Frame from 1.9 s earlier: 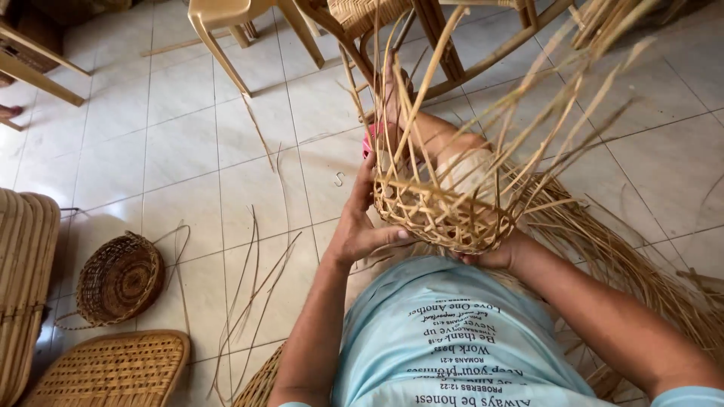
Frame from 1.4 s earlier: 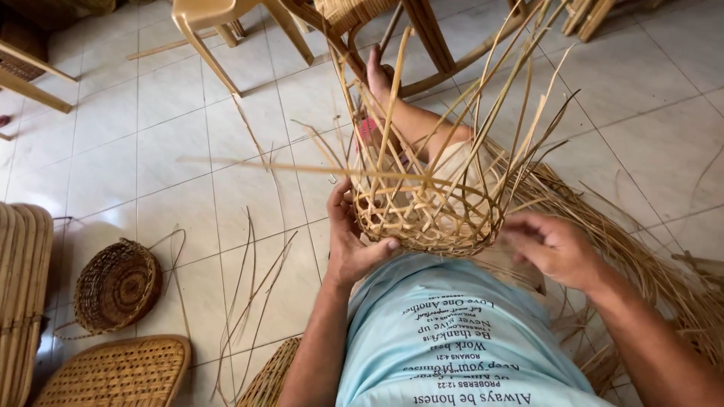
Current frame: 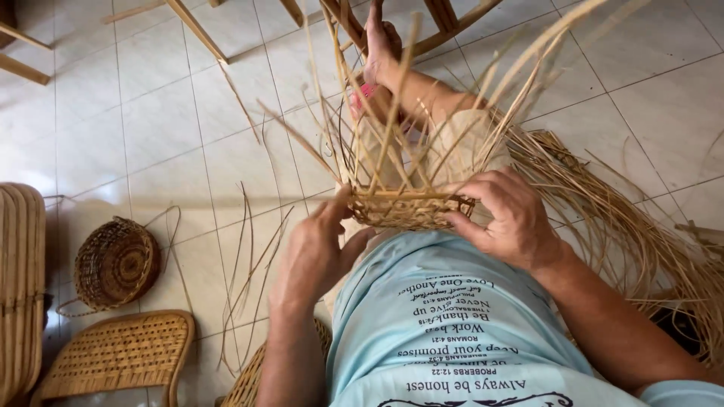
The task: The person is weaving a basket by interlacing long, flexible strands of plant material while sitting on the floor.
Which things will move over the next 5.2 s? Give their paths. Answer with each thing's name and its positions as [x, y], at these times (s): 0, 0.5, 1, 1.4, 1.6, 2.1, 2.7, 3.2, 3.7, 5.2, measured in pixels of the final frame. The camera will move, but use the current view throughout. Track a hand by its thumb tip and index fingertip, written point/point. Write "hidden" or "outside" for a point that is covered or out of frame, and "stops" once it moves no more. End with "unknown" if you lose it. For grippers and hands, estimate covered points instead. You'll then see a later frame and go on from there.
unfinished woven basket with long loose spokes: [412, 203] [421, 208] [430, 206] [432, 203] [433, 204] [432, 206] [427, 207] [426, 209] [433, 211] [435, 194]
left hand: [373, 235]/[350, 187] [425, 250]/[423, 209] [428, 206]/[429, 188] [435, 207]/[433, 196] [438, 203]/[431, 198] [438, 199]/[435, 190] [415, 217]/[405, 200] [425, 217]/[418, 194] [431, 219]/[422, 203] [410, 219]/[400, 184]
right hand: [444, 212]/[453, 194] [438, 213]/[442, 151] [442, 212]/[426, 173] [427, 189]/[434, 183] [429, 191]/[434, 190] [437, 181]/[423, 178] [462, 184]/[445, 161] [441, 218]/[424, 197] [450, 207]/[449, 203] [464, 215]/[494, 158]

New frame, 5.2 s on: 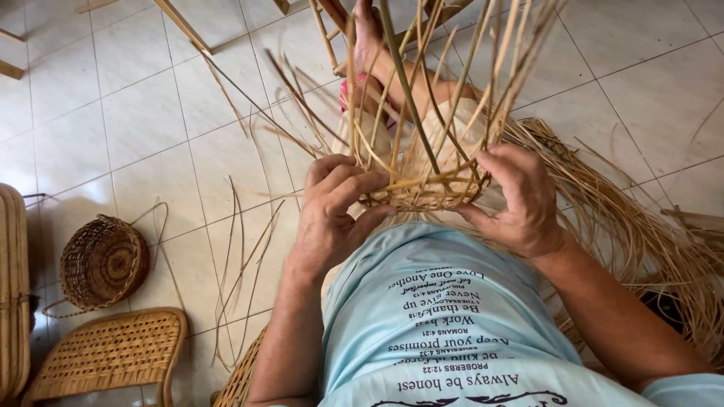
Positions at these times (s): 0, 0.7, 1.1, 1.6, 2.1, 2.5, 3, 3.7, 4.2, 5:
unfinished woven basket with long loose spokes: [423, 187] [422, 200] [414, 204] [412, 203] [404, 203] [418, 196] [409, 200] [421, 191] stops
left hand: [398, 213]/[387, 178] [416, 208]/[407, 186] [406, 211]/[406, 186] [400, 208]/[405, 184] [375, 201]/[374, 190] [322, 233]/[309, 216] [365, 214]/[360, 191] [277, 285]/[255, 266] unknown
right hand: [453, 207]/[483, 149] [435, 216]/[420, 187] [433, 211]/[423, 190] [429, 209]/[424, 191] [432, 210]/[424, 182] [458, 207]/[452, 175] [439, 211]/[435, 180] [443, 201]/[448, 162] [440, 202]/[443, 132] [441, 204]/[442, 150]

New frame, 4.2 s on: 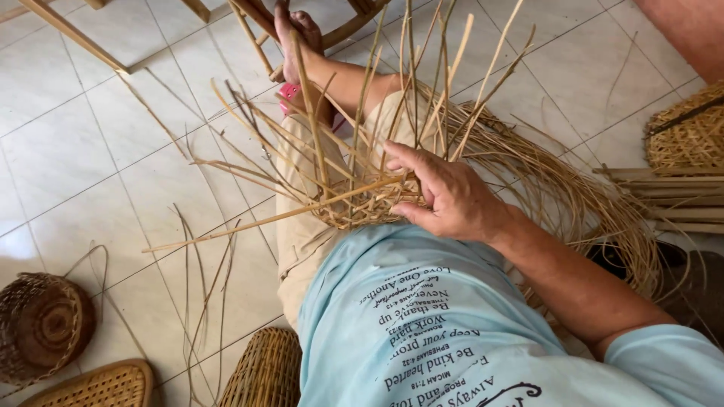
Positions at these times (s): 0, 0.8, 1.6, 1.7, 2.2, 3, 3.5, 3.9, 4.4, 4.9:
right hand: [398, 205]/[389, 137] [399, 207]/[391, 153] [386, 216]/[381, 190] [387, 216]/[382, 190] [390, 218]/[386, 190] [388, 216]/[383, 188] [387, 212]/[379, 187] [385, 217]/[380, 190] [387, 212]/[381, 189] [394, 205]/[382, 190]

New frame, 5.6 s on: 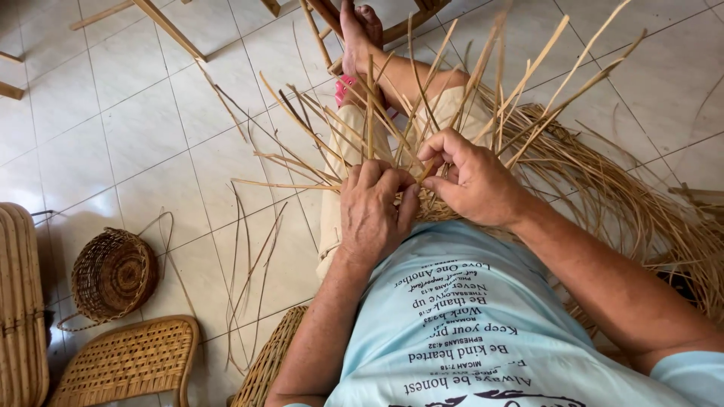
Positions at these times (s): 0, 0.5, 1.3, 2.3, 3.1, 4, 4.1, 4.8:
unfinished woven basket with long loose spokes: [428, 199] [423, 198] [422, 201] [414, 204] [419, 210] [407, 212] stops
left hand: [418, 183]/[409, 186] [414, 181]/[401, 192] [428, 213]/[416, 182] [413, 213]/[389, 190] [422, 217]/[396, 206] [397, 194]/[396, 184] [398, 191]/[396, 184] [394, 189]/[387, 189]
right hand: [426, 182]/[421, 156] [430, 183]/[433, 129] [437, 203]/[417, 178] [446, 202]/[415, 184] [433, 206]/[419, 193] [429, 210]/[418, 194] [432, 210]/[420, 193] [428, 210]/[416, 189]

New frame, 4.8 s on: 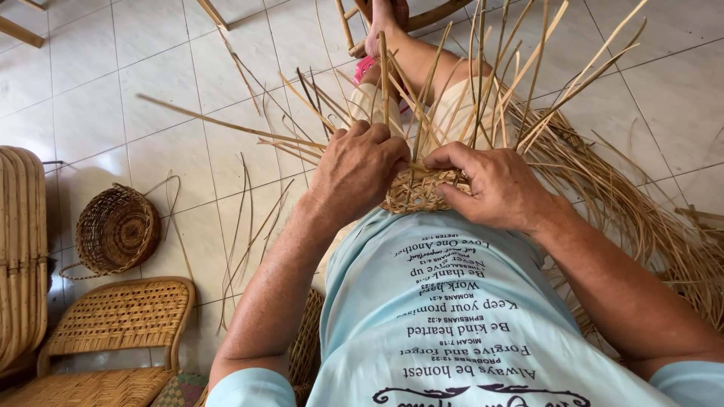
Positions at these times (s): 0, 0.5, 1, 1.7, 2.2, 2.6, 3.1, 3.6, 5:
unfinished woven basket with long loose spokes: [419, 187] [430, 181] [443, 177] [436, 179] [438, 178] [440, 178] [425, 180] [425, 181] [429, 185]
left hand: [407, 163]/[400, 163] [403, 160]/[407, 160] [398, 160]/[403, 155] [401, 162]/[405, 154] [399, 164]/[403, 157] [400, 163]/[403, 158] [407, 174]/[405, 153] [408, 183]/[405, 176] [392, 197]/[398, 185]
right hand: [438, 187]/[429, 164] [478, 169]/[461, 144] [562, 145]/[555, 133] [454, 177]/[431, 150] [569, 135]/[552, 123] [516, 152]/[496, 147] [445, 184]/[437, 147] [453, 172]/[437, 154] [452, 155]/[470, 145]

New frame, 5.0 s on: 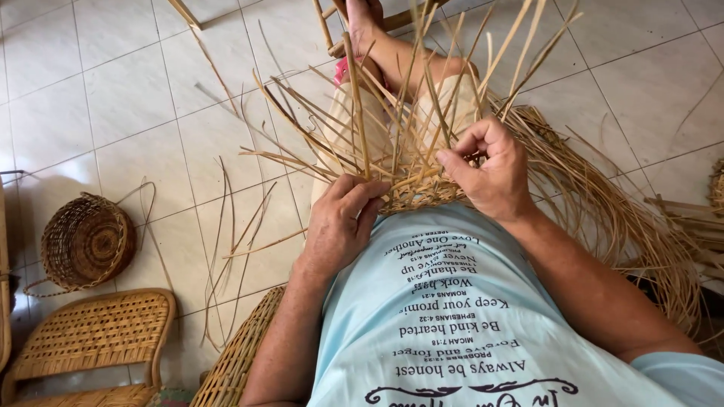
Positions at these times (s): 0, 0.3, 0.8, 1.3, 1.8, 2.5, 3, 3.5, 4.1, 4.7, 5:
unfinished woven basket with long loose spokes: [419, 184] [418, 184] [417, 182] [406, 186] [401, 184] [411, 181] stops
left hand: [382, 198]/[388, 186] [384, 199]/[391, 186] [383, 190]/[393, 178] [372, 187]/[383, 180] [374, 138]/[387, 128] [395, 161]/[397, 158] [404, 137]/[406, 97] [411, 150]/[400, 138] [387, 177]/[395, 160] [394, 178]/[390, 173] [398, 184]/[391, 183]
right hand: [440, 153]/[457, 143] [445, 153]/[441, 135] [453, 180]/[443, 165] [422, 176]/[416, 172] [413, 170]/[409, 163] [424, 160]/[421, 156] [414, 172]/[412, 164] [411, 167]/[412, 160] [409, 165]/[409, 162] [417, 177]/[413, 173] [421, 172]/[411, 166]

